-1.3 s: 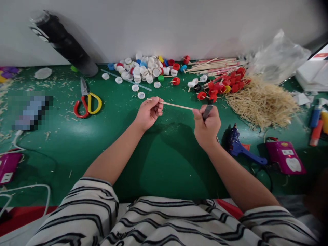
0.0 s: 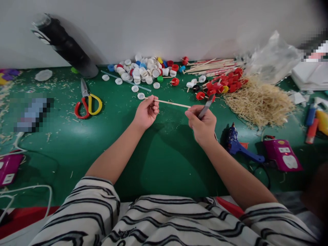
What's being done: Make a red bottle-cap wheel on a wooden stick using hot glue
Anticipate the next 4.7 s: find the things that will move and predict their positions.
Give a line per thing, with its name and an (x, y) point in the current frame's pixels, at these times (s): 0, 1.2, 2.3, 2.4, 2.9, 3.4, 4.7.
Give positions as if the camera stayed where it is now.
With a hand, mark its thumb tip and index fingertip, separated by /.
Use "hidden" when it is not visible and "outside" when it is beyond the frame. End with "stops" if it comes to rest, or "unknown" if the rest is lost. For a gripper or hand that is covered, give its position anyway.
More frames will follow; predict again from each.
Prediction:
silver utility knife: (204, 111) (197, 121) (264, 119) (259, 118) (248, 118) (243, 115) (242, 118)
right hand: (186, 113)/(189, 113) (190, 129)/(188, 124) (245, 126)/(248, 123) (246, 128)/(249, 122) (241, 124)/(244, 118) (235, 123)/(239, 115) (234, 124)/(237, 117)

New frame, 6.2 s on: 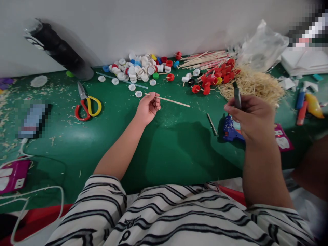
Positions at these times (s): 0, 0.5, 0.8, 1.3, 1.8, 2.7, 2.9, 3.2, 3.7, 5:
thin wooden stick: (168, 100) (162, 117) (163, 116) (170, 118) (169, 119) (170, 119) (170, 119) (169, 119) (170, 120) (166, 120)
silver utility knife: (237, 98) (201, 99) (198, 103) (200, 103) (197, 103) (191, 108) (191, 107) (192, 107) (192, 107) (240, 107)
left hand: (155, 91)/(157, 96) (166, 91)/(162, 108) (180, 105)/(171, 110) (188, 118)/(184, 114) (190, 116)/(183, 115) (189, 117)/(182, 115) (188, 117)/(182, 115) (187, 116)/(182, 115) (188, 118)/(182, 117) (179, 114)/(177, 112)
right hand: (224, 108)/(228, 103) (189, 113)/(196, 108) (185, 115)/(191, 110) (186, 116)/(193, 112) (184, 116)/(191, 113) (185, 118)/(187, 117) (185, 117)/(187, 117) (185, 117)/(188, 118) (186, 117)/(189, 119) (233, 115)/(234, 116)

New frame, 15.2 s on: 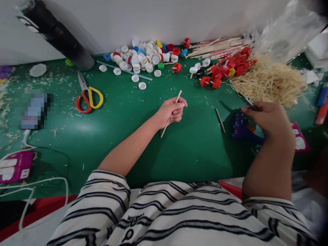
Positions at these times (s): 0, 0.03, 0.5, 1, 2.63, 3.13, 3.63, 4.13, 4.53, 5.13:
thin wooden stick: (171, 114) (171, 114) (171, 114) (171, 114) (171, 113) (167, 98) (170, 99) (173, 99) (175, 101) (170, 91)
silver utility knife: (249, 103) (249, 103) (249, 103) hidden (266, 91) (187, 124) (183, 116) (196, 107) (202, 106) (203, 103)
left hand: (185, 104)/(184, 106) (185, 104)/(184, 106) (184, 105)/(184, 106) (185, 105)/(184, 106) (180, 93)/(183, 105) (170, 76)/(174, 86) (175, 79)/(174, 94) (182, 88)/(186, 93) (187, 108)/(193, 110) (159, 75)/(155, 70)

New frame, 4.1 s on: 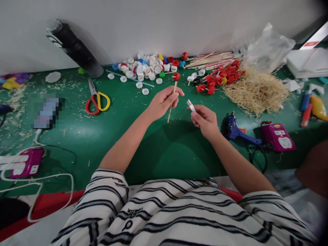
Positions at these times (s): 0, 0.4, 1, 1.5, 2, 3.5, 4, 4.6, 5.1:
thin wooden stick: (172, 102) (174, 104) (170, 96) (165, 102) stops
silver utility knife: (193, 109) (197, 108) (198, 106) (195, 108) (178, 122) (247, 111) (244, 110) (243, 110) (250, 106)
left hand: (180, 93)/(183, 97) (184, 111)/(190, 112) (160, 82)/(157, 78) (147, 79)/(168, 90) (149, 76)/(169, 99) (153, 74)/(170, 97) (149, 74)/(168, 96) stops
right hand: (191, 112)/(188, 111) (194, 111)/(191, 115) (189, 110)/(190, 114) (185, 112)/(187, 115) (180, 123)/(176, 120) (242, 115)/(241, 112) (236, 116)/(236, 114) (236, 117)/(235, 116) (241, 113)/(242, 112)

